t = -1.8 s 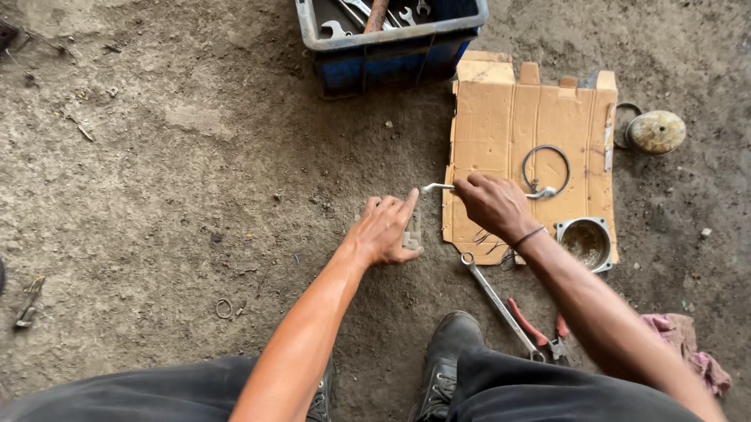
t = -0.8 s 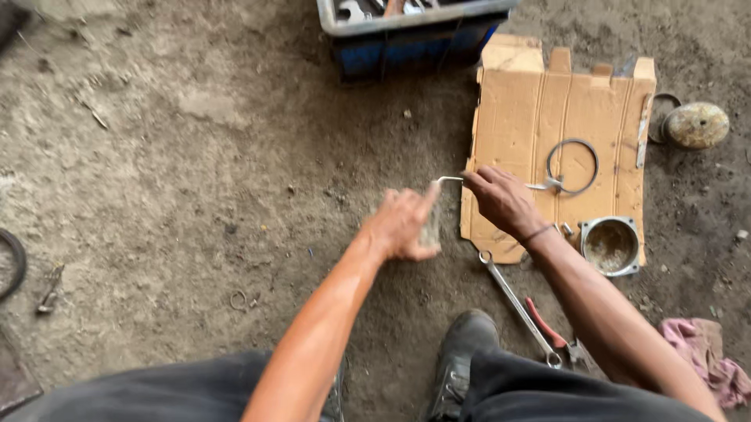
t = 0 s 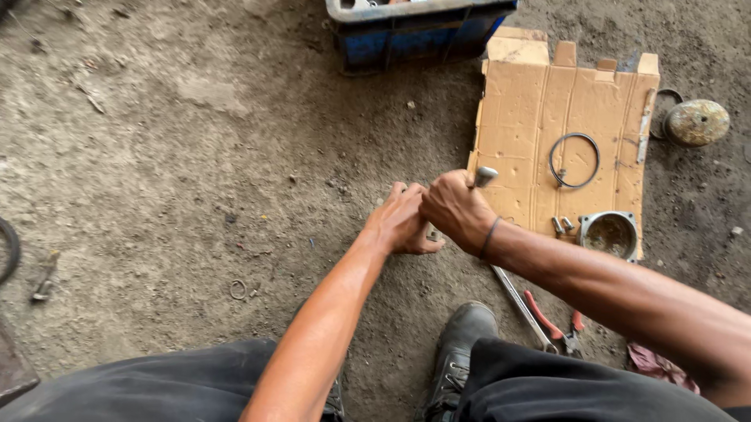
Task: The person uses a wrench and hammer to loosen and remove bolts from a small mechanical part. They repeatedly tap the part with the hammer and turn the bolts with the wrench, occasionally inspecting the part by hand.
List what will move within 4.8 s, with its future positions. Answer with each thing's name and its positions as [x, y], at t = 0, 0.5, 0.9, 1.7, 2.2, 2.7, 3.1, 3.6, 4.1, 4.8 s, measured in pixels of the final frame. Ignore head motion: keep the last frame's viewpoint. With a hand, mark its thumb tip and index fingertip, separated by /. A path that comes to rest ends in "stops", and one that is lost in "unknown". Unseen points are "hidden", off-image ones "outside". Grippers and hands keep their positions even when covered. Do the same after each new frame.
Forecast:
small grey metal valve body: [431, 230] [433, 238] [433, 232] [423, 226] [400, 251] [409, 251] [411, 246] [388, 195] [387, 208] [387, 206]
smaller offset ring wrench: [462, 188] [455, 189] [454, 178] [499, 192] [480, 233] [460, 236] [459, 217] [462, 213] [448, 195] [444, 192]
left hand: [437, 245]/[421, 222] [437, 246]/[425, 220] [433, 241]/[428, 205] [434, 248]/[437, 197] [424, 285]/[440, 248] [423, 288]/[435, 242] [409, 279]/[421, 216] [369, 214]/[366, 167] [387, 187]/[389, 177] [387, 178]/[389, 181]
right hand: [459, 201]/[465, 207] [445, 196]/[459, 209] [436, 185]/[443, 186] [475, 186]/[481, 188] [465, 234]/[458, 215] [458, 242]/[436, 218] [453, 217]/[426, 201] [451, 206]/[444, 200] [437, 191]/[427, 187] [437, 200]/[430, 188]

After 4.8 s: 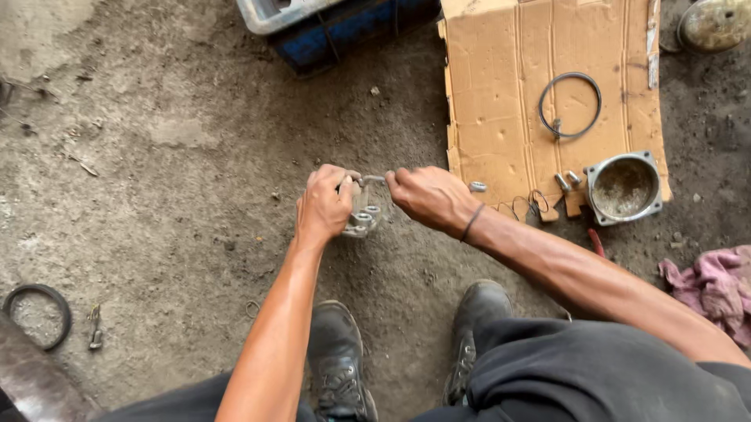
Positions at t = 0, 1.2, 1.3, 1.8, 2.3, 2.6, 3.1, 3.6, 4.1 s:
small grey metal valve body: [360, 211] [369, 216] [371, 212] [370, 213] [361, 212] [355, 209] [359, 230] stops
smaller offset ring wrench: [420, 183] [418, 173] [415, 163] [410, 158] [401, 156] [389, 150] [383, 146] [383, 146] [419, 137]
larger offset ring wrench: hidden [512, 278] [511, 271] [438, 197] [432, 185] [428, 178] [454, 206] [432, 224] [432, 224]
left hand: [353, 183]/[359, 184] [362, 200]/[362, 182] [359, 197]/[359, 180] [352, 199]/[359, 184] [343, 199]/[350, 189] [346, 206]/[350, 196] [355, 224]/[332, 184] [355, 227]/[335, 188] [356, 231]/[337, 199]
right hand: [410, 194]/[402, 182] [528, 289]/[541, 284] [528, 282]/[538, 280] [470, 216]/[481, 228] [491, 244]/[501, 256] [473, 225]/[474, 240] [462, 234]/[475, 238] [399, 154]/[393, 137] [412, 155]/[415, 151]

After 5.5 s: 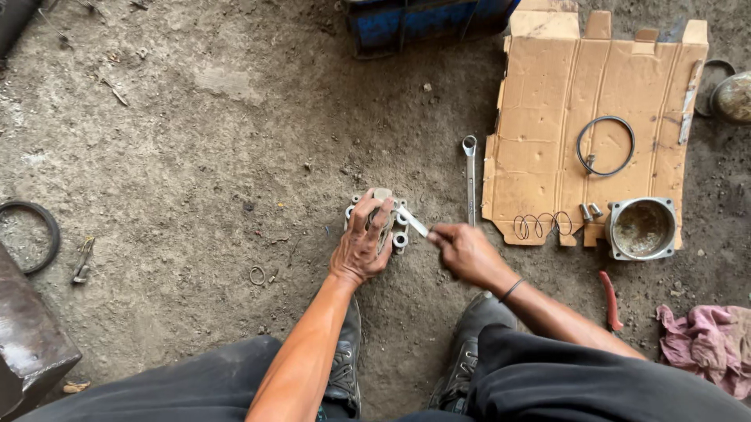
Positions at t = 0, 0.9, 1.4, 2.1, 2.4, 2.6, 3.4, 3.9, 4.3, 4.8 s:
small grey metal valve body: [380, 222] [395, 205] [399, 205] [394, 229] [378, 220] stops
smaller offset ring wrench: [439, 240] [455, 181] [464, 182] [447, 234] [447, 240] [441, 243] [440, 238] stops
larger offset ring wrench: [471, 199] [471, 199] [471, 199] [471, 199] [471, 199] [471, 199] [476, 202] [467, 170] [469, 178] [508, 135]
left hand: [389, 237]/[391, 199] [398, 196]/[393, 171] [400, 199]/[397, 171] [413, 261]/[384, 200] [446, 255]/[443, 256] [447, 251]/[470, 259] [449, 243]/[475, 259] stops
right hand: [428, 236]/[427, 244] [447, 181]/[443, 179] [452, 184]/[456, 181] [459, 251]/[436, 213] [443, 244]/[436, 231] [441, 230]/[442, 232] [495, 212]/[495, 208] [481, 161]/[501, 176] [492, 167]/[504, 180] [499, 168]/[506, 183]

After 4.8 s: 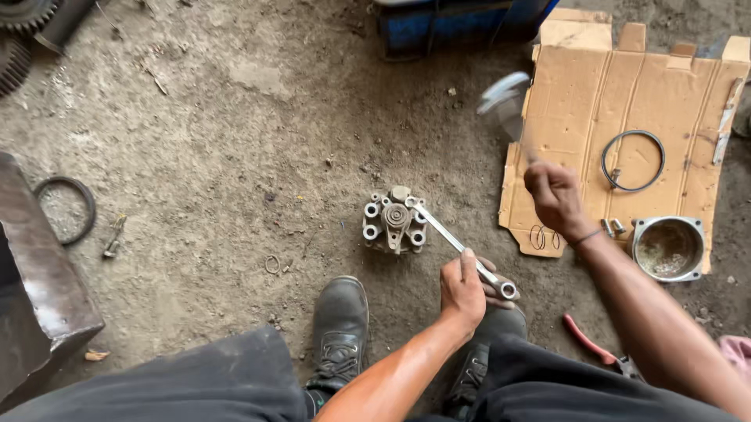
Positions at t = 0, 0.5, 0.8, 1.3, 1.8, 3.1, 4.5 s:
small grey metal valve body: [394, 222] [394, 222] [394, 222] [394, 222] [399, 232] [415, 198] [437, 184]
smaller offset ring wrench: [459, 246] [458, 255] [453, 244] [457, 241] [454, 243] [467, 160] [476, 133]
larger offset ring wrench: [528, 150] [486, 195] [471, 194] [471, 194] [471, 194] [471, 194] [521, 177]
left hand: [468, 256]/[490, 276] [465, 259]/[489, 276] [473, 267]/[485, 279] [429, 279]/[415, 256] [417, 267]/[381, 210] [416, 191]/[407, 168] [430, 172]/[416, 163]
right hand: [519, 186]/[526, 201] [486, 209]/[493, 207] [447, 247]/[434, 225] [451, 244]/[437, 226] [454, 247]/[434, 221] [455, 194]/[452, 177] [529, 211]/[533, 222]

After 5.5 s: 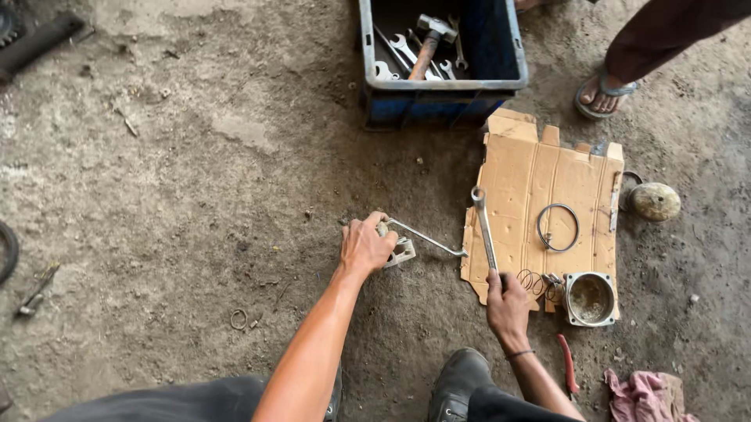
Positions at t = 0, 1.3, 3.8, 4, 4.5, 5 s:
smaller offset ring wrench: [425, 237] [452, 227] hidden hidden [452, 232] [455, 230]
larger offset ring wrench: [488, 245] [504, 224] stops
left hand: [390, 233]/[383, 216] [401, 243]/[399, 213] [412, 209]/[406, 189] [406, 225]/[402, 204] [402, 239]/[402, 217] [394, 246]/[399, 224]
right hand: [491, 270]/[491, 284] [450, 240]/[435, 217] [446, 221]/[435, 201] [438, 231]/[426, 212] [448, 242]/[437, 223] [437, 233]/[440, 231]

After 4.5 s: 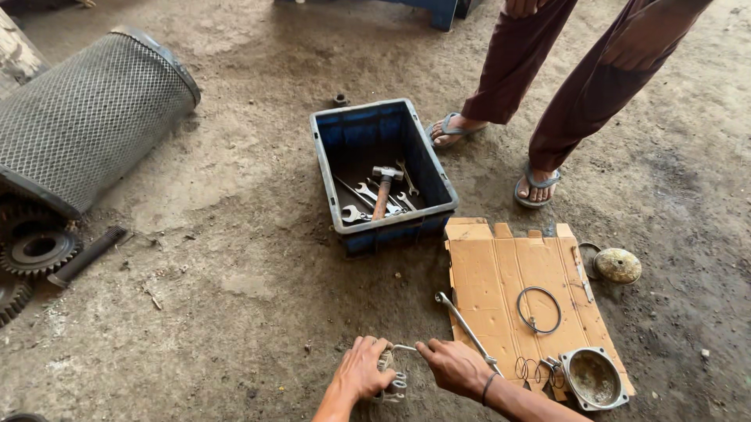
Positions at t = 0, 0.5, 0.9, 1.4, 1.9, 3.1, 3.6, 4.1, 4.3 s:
small grey metal valve body: [390, 376] [386, 378] [388, 392] [406, 395] [401, 394] [400, 390] [402, 387] [395, 385] [394, 383]
smaller offset ring wrench: [438, 353] [438, 351] [430, 354] [458, 377] [445, 380] [450, 372] [439, 372] [449, 358] [441, 352]
left hand: [391, 372]/[388, 348] [384, 381]/[386, 356] [385, 392]/[391, 353] [408, 393]/[403, 338] [405, 398]/[398, 364] [403, 393]/[396, 344] [395, 385]/[396, 353] stops
right hand: [437, 364]/[422, 346] [422, 358]/[426, 354] [425, 355]/[426, 350] [440, 377]/[437, 365] [433, 380]/[433, 371] [430, 373]/[431, 364] [422, 379]/[426, 375] [439, 365]/[418, 347] [436, 359]/[414, 340]

